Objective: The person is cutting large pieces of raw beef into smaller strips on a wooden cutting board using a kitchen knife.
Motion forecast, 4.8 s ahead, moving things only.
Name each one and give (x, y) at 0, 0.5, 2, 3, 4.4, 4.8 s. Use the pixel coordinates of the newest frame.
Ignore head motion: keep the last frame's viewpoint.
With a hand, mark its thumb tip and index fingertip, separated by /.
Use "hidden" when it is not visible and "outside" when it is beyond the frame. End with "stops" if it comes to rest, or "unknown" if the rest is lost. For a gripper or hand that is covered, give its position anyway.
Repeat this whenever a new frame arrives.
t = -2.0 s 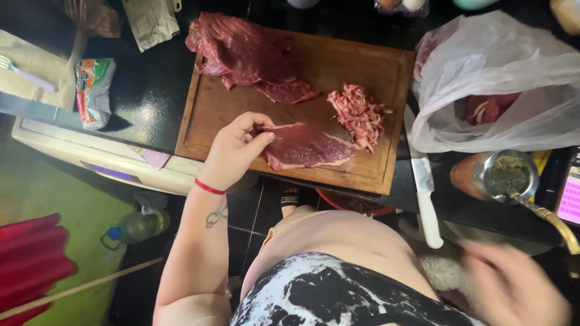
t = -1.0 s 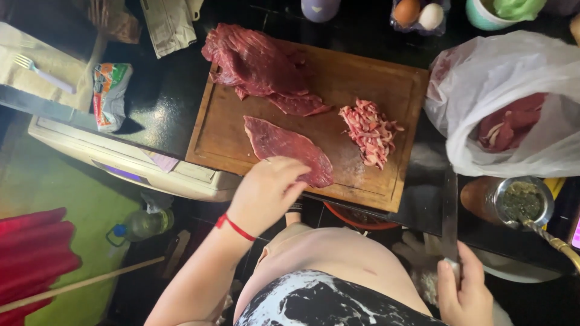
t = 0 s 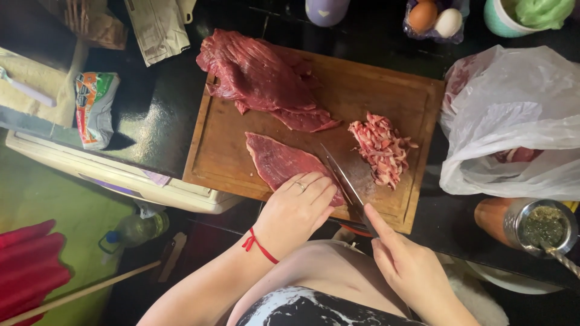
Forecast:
kitchen knife with white handle: (351, 193) (346, 191) (373, 197) (316, 169) (361, 186) (345, 192)
thin beef slice: (292, 168) (289, 166) (290, 172) (284, 167) (300, 181) (298, 179)
left hand: (335, 206)/(334, 189) (333, 206)/(333, 189) (327, 210)/(334, 207) (321, 212)/(324, 180) (318, 225)/(324, 220) (322, 222)/(330, 205)
right hand: (378, 249)/(369, 208) (378, 247)/(366, 206) (395, 243)/(384, 197) (355, 207)/(336, 171) (399, 231)/(380, 192) (384, 228)/(362, 192)

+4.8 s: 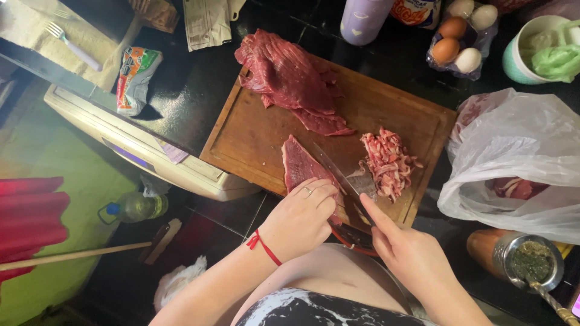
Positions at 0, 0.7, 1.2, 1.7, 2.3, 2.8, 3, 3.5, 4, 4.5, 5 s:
kitchen knife with white handle: (349, 190) (350, 196) (368, 186) (331, 185) (329, 183) (331, 189) (343, 186) (322, 172) (311, 150) (343, 186) (416, 206)
thin beef slice: (307, 173) (307, 173) (305, 181) (307, 178) (305, 174) (307, 176) (305, 175) (306, 183) (306, 185) (310, 181) (294, 171)
left hand: (322, 217)/(332, 203) (321, 216)/(333, 198) (300, 223)/(315, 222) (299, 201)/(304, 200) (298, 201)/(304, 197) (298, 201)/(309, 190) (290, 201)/(298, 199) (289, 181)/(299, 175) (292, 182)/(301, 175) (290, 180)/(302, 171) (281, 164)/(288, 163)
right hand: (379, 237)/(363, 198) (383, 245)/(369, 206) (391, 241)/(383, 197) (362, 236)/(349, 196) (353, 232)/(343, 195) (350, 243)/(346, 204) (358, 246)/(359, 204) (343, 224)/(335, 187) (332, 199)/(322, 163) (362, 238)/(359, 198) (419, 252)/(429, 212)

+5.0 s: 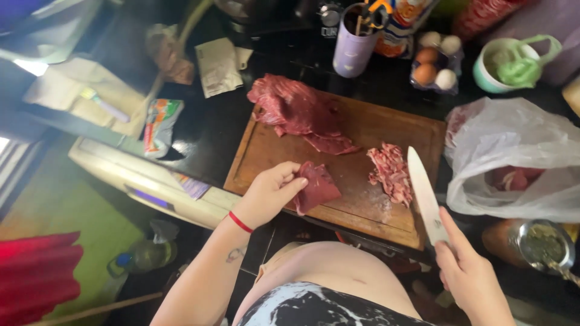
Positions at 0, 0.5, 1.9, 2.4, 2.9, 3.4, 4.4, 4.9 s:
kitchen knife with white handle: (428, 206) (435, 217) (384, 203) (393, 214) (407, 216) (382, 213) (329, 193) (373, 203)
thin beef slice: (315, 186) (322, 158) (303, 185) (298, 185) (302, 185) (308, 197) stops
left hand: (303, 181)/(308, 180) (313, 158)/(316, 162) (352, 211)/(342, 193) (343, 197)/(343, 192) (335, 197)/(343, 188) (335, 234)/(341, 233) (327, 233)/(334, 232) (330, 230)/(342, 223)
right hand: (440, 248)/(440, 210) (451, 267)/(452, 223) (415, 248)/(402, 211) (421, 260)/(412, 220) (433, 264)/(425, 224) (414, 254)/(399, 221) (370, 231)/(347, 202) (403, 237)/(385, 206)

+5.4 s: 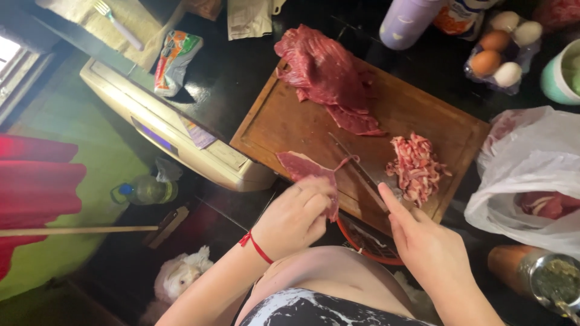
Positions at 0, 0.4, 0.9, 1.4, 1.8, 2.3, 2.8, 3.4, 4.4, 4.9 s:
kitchen knife with white handle: (367, 178) (336, 176) (325, 168) (359, 187) (348, 177) (317, 161) (354, 175) (424, 204) (426, 221) (451, 236)
thin beef slice: (312, 174) (317, 179) (314, 174) (318, 175) (315, 180) (316, 177) (316, 177) (324, 163) (347, 170) (345, 90)
left hand: (316, 210)/(322, 209) (309, 195)/(311, 194) (311, 193)/(309, 194) (305, 200)/(307, 196) (293, 183)/(293, 186) (296, 183)/(296, 183) (296, 184)/(296, 182) (317, 142)/(321, 147) (369, 134)/(361, 132) (343, 54)/(349, 34)
right hand: (394, 222)/(382, 188) (369, 208)/(352, 180) (360, 198)/(342, 172) (393, 221)/(375, 189) (377, 210)/(363, 179) (354, 193)/(334, 166) (379, 210)/(367, 175) (434, 255)/(442, 218) (427, 273)/(440, 237) (437, 288)/(461, 257)

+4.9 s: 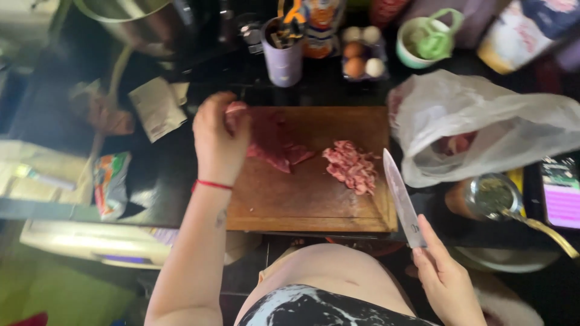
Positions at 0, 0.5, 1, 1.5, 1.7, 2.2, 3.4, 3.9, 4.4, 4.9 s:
kitchen knife with white handle: (404, 206) (440, 242) (477, 253) (441, 226) (402, 208) (378, 186) (357, 200) (336, 172) (362, 191) (356, 189)
pile of fatty beef trimmings: (351, 167) (365, 172) (357, 172) (346, 179) (339, 184) (345, 178) (355, 172) stops
small strip of beef fat: hidden hidden hidden hidden hidden hidden hidden hidden (327, 193) (309, 208)
left hand: (242, 117)/(237, 102) (371, 166)/(376, 142) (352, 174)/(358, 155) (331, 188)/(328, 177) (333, 197)/(311, 189) (324, 194)/(322, 188) (336, 190)/(329, 185) (334, 195)/(335, 193) (311, 204)/(313, 210) (294, 220)/(300, 218)
right hand: (418, 255)/(421, 219) (450, 293)/(460, 256) (486, 302)/(496, 268) (464, 275)/(460, 239) (433, 256)/(420, 217) (400, 228)/(391, 192) (387, 240)/(372, 204) (362, 204)/(349, 173) (388, 225)/(375, 190) (387, 225)/(371, 189)

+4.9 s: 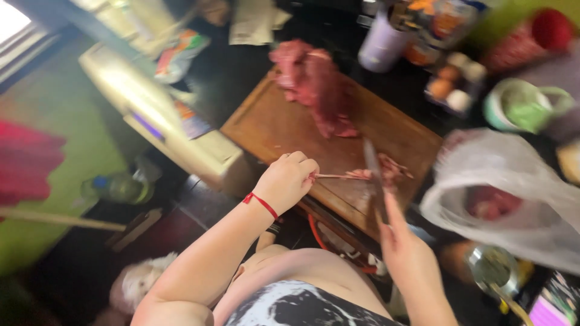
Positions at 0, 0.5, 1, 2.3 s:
kitchen knife with white handle: (376, 186) (396, 178) (415, 170) outside
pile of fatty beef trimmings: (386, 170) (386, 170) (386, 170) (393, 188)
small strip of beef fat: (326, 176) (135, 201) (158, 189) hidden
left hand: (307, 177)/(313, 178) (141, 206)/(136, 193) (93, 152)/(97, 147) (392, 202)/(407, 182)

